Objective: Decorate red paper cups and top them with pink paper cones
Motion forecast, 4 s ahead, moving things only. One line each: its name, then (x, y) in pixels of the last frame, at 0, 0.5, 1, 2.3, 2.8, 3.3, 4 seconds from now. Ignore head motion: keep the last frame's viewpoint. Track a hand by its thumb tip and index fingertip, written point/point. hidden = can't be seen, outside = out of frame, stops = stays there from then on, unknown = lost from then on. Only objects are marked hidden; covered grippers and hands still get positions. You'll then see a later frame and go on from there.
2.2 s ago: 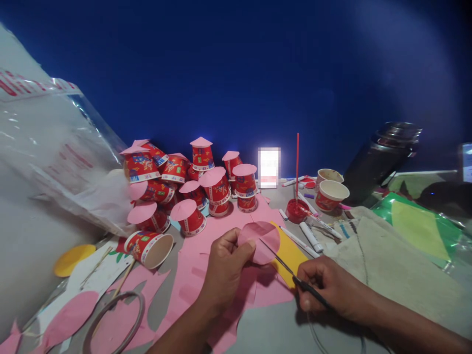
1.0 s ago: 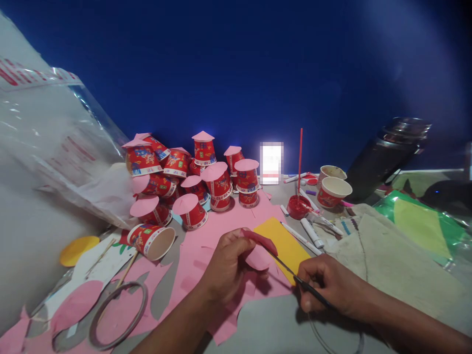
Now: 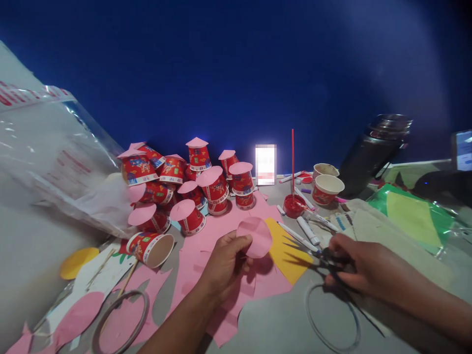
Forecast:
black-handled scissors: (322, 257) (365, 257) (384, 264) (376, 262) stops
pink paper circle: (254, 237) (260, 238) (264, 240) (275, 255) (274, 263) (276, 266) (274, 255)
left hand: (254, 237)/(249, 245) (266, 248)/(262, 246) (271, 251)/(264, 248) (270, 245)/(264, 246) (270, 251)/(266, 259) (275, 256)/(273, 257) (272, 251)/(269, 249)
right hand: (332, 274)/(336, 265) (376, 272)/(381, 264) (405, 283)/(405, 277) (279, 248)/(287, 252) (279, 248)/(282, 258) (279, 260)/(289, 269) (278, 256)/(287, 261)

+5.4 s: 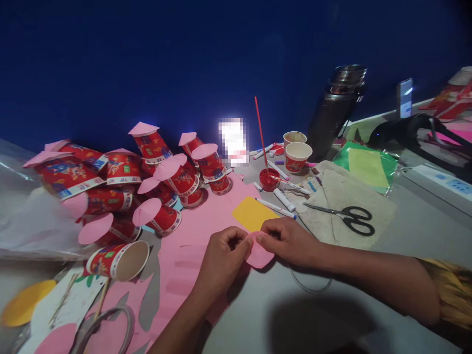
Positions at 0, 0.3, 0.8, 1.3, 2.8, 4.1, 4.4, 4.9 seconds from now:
pink paper circle: (258, 250) (259, 250) (259, 250) (259, 248) (256, 228) (249, 226) stops
left hand: (252, 239)/(251, 248) (256, 238)/(251, 251) (255, 240)/(250, 250) (254, 240)/(250, 251) (247, 234)/(246, 233) (237, 229)/(238, 226) stops
right hand: (258, 237)/(273, 245) (258, 238)/(271, 245) (260, 240)/(270, 245) (259, 238)/(270, 245) (261, 225)/(259, 223) (285, 195)/(293, 199) (295, 181)/(302, 187) (302, 179)/(307, 185)

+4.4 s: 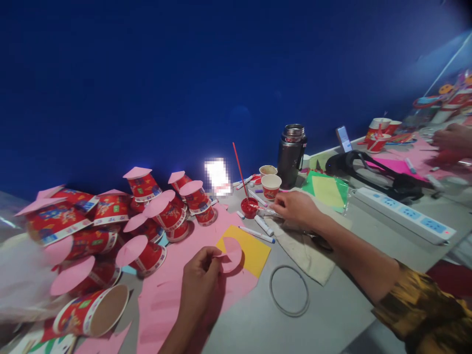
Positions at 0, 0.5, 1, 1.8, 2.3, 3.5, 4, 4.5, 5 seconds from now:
pink paper circle: (232, 254) (231, 255) (232, 254) (227, 252) (233, 257) (239, 265) (239, 261) stops
white glue stick: (263, 225) (263, 225) (260, 225) (237, 242) (242, 248) (239, 240) (235, 235) (234, 239) (240, 234)
left hand: (221, 259)/(222, 256) (221, 259)/(222, 258) (219, 261)/(222, 256) (216, 261)/(221, 256) (221, 262)/(229, 257) (242, 273)/(241, 265) (236, 265)/(241, 263) stops
right hand: (271, 208)/(278, 213) (277, 206)/(282, 211) (262, 231)/(272, 231) (250, 247)/(252, 247) (245, 251)/(252, 248) (238, 246)/(240, 240) (235, 240)/(240, 236) (235, 245)/(241, 240) (240, 239)/(243, 235)

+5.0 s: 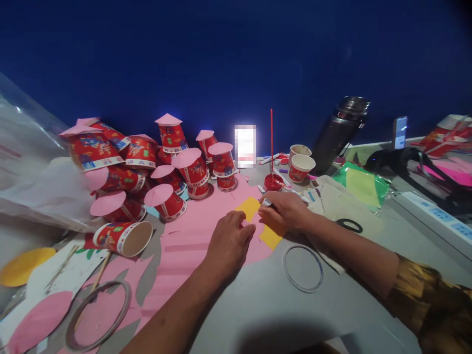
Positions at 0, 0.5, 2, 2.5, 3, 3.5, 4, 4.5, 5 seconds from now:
pink paper circle: (256, 228) (256, 227) (252, 214) (254, 228) (253, 233) (256, 239) (257, 241) (253, 236) (254, 238)
white glue stick: (266, 203) (269, 201) (278, 227) hidden hidden hidden hidden hidden hidden
left hand: (252, 230)/(256, 230) (251, 230)/(255, 230) (238, 218)/(242, 220) (250, 222)/(247, 226) (254, 221)/(244, 211) (259, 225)/(250, 219) (260, 226)/(252, 223) (252, 223)/(248, 220) (256, 226)/(250, 220)
right hand: (260, 209)/(262, 206) (260, 209)/(261, 207) (279, 223)/(280, 221) (261, 221)/(268, 231) (258, 228)/(266, 235) (257, 227)/(261, 235) (258, 228)/(262, 234) (264, 228)/(267, 234) (264, 229)/(268, 236)

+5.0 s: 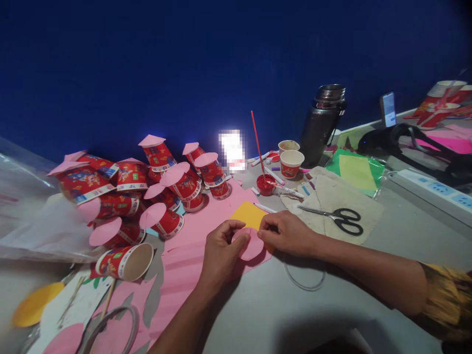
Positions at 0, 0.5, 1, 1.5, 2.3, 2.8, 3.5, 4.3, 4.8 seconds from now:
pink paper circle: (251, 245) (252, 247) (252, 247) (252, 248) (259, 253) (260, 251) (254, 244) stops
left hand: (251, 233)/(245, 228) (253, 236)/(244, 225) (254, 238)/(244, 223) (253, 238)/(243, 221) (255, 238)/(255, 245) (258, 242)/(257, 247) (253, 235)/(250, 247) (253, 240)/(251, 248) (257, 236)/(249, 250)
right hand: (260, 234)/(265, 240) (262, 234)/(268, 242) (262, 235)/(267, 243) (263, 236)/(269, 243) (261, 237)/(267, 243) (260, 236)/(267, 242) (258, 234)/(273, 242) (258, 238)/(275, 246) (257, 235)/(273, 243)

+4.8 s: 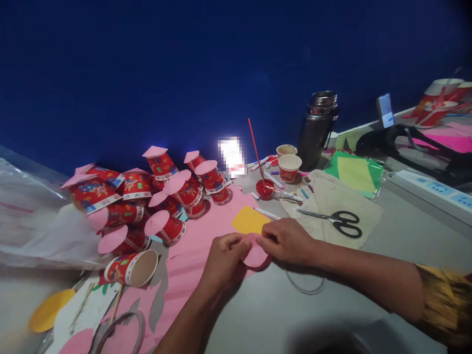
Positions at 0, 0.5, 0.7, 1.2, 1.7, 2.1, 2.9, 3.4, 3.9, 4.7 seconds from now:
pink paper circle: (254, 251) (253, 245) (249, 239) (256, 239) (260, 243) (261, 247) (261, 220) (247, 242) (241, 237) (251, 237)
white glue stick: hidden hidden hidden hidden hidden hidden hidden (269, 230) (275, 232) (270, 215)
left hand: (256, 241)/(249, 255) (253, 243)/(252, 240) (243, 244)/(246, 237) (242, 243)/(246, 240) (248, 246)/(253, 240) (253, 252)/(260, 243) (241, 228)/(240, 222) (252, 239)/(256, 239) (242, 232)/(240, 236) (246, 230)/(251, 233)
right hand: (257, 239)/(273, 247) (258, 239)/(267, 242) (261, 236)/(264, 239) (264, 237)/(268, 243) (267, 239)/(265, 241) (266, 247)/(268, 250) (264, 221)/(271, 235) (268, 239)/(274, 239) (276, 233)/(282, 229) (266, 220)/(266, 217)

